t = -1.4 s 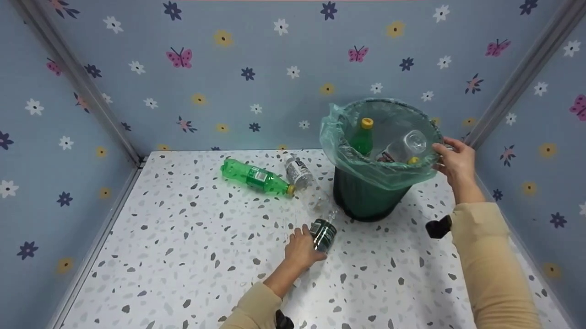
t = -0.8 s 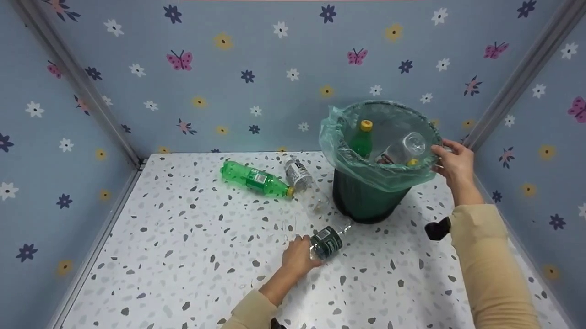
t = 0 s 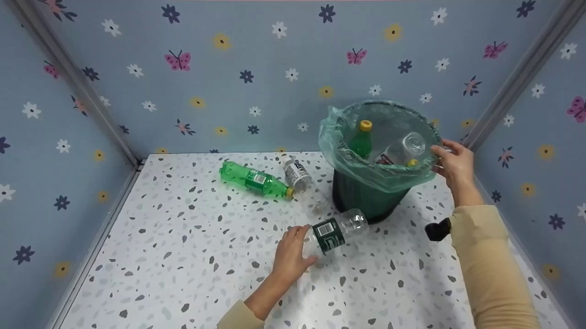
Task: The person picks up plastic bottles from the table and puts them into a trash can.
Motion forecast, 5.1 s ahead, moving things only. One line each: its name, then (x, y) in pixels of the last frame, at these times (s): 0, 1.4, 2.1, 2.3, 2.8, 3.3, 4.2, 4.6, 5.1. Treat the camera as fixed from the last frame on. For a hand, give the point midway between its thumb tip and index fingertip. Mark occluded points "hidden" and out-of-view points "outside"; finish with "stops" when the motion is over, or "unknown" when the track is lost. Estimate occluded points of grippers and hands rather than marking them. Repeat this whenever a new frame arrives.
clear bottle with dark green label: (329, 235) (350, 156) (368, 124) (371, 124) (373, 128) (383, 136) (371, 130) (366, 130) (370, 138)
left hand: (307, 236) (323, 160) (345, 124) (346, 123) (349, 123) (362, 121) (349, 117) (344, 115) (358, 118)

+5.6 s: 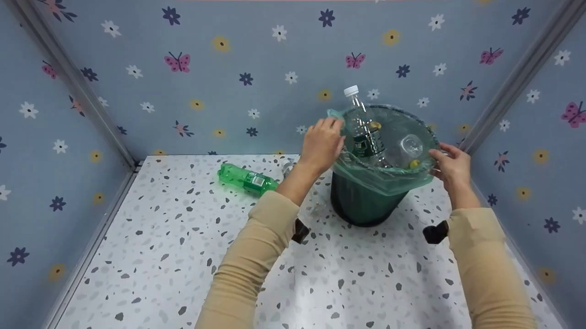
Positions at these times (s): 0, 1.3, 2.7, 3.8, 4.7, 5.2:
green bottle with yellow cap: (253, 182) (252, 180) (249, 185) (257, 187) (278, 170) (289, 150)
left hand: (337, 126) (270, 183) (266, 189) (272, 186) (277, 165) (280, 148)

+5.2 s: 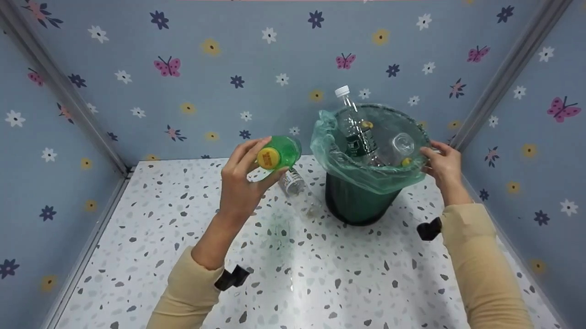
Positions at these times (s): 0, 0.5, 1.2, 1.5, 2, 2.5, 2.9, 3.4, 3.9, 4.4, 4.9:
green bottle with yellow cap: (282, 152) (307, 126) (340, 129) (347, 134) (353, 142) stops
left hand: (273, 150) (288, 121) (319, 117) (328, 120) (334, 130) (332, 141) (313, 157) (291, 179) (293, 188) (296, 191) (294, 195)

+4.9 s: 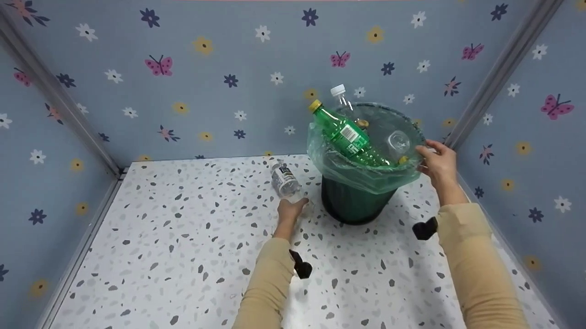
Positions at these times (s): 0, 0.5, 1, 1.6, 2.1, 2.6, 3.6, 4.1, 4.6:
clear bottle with white label: (288, 186) (284, 185) (279, 174) (284, 157) (310, 154) (344, 140) (383, 126) (386, 125) (391, 127)
left hand: (289, 194) (284, 197) (278, 190) (279, 184) (292, 178) (318, 158) (374, 124) (383, 121) (387, 119)

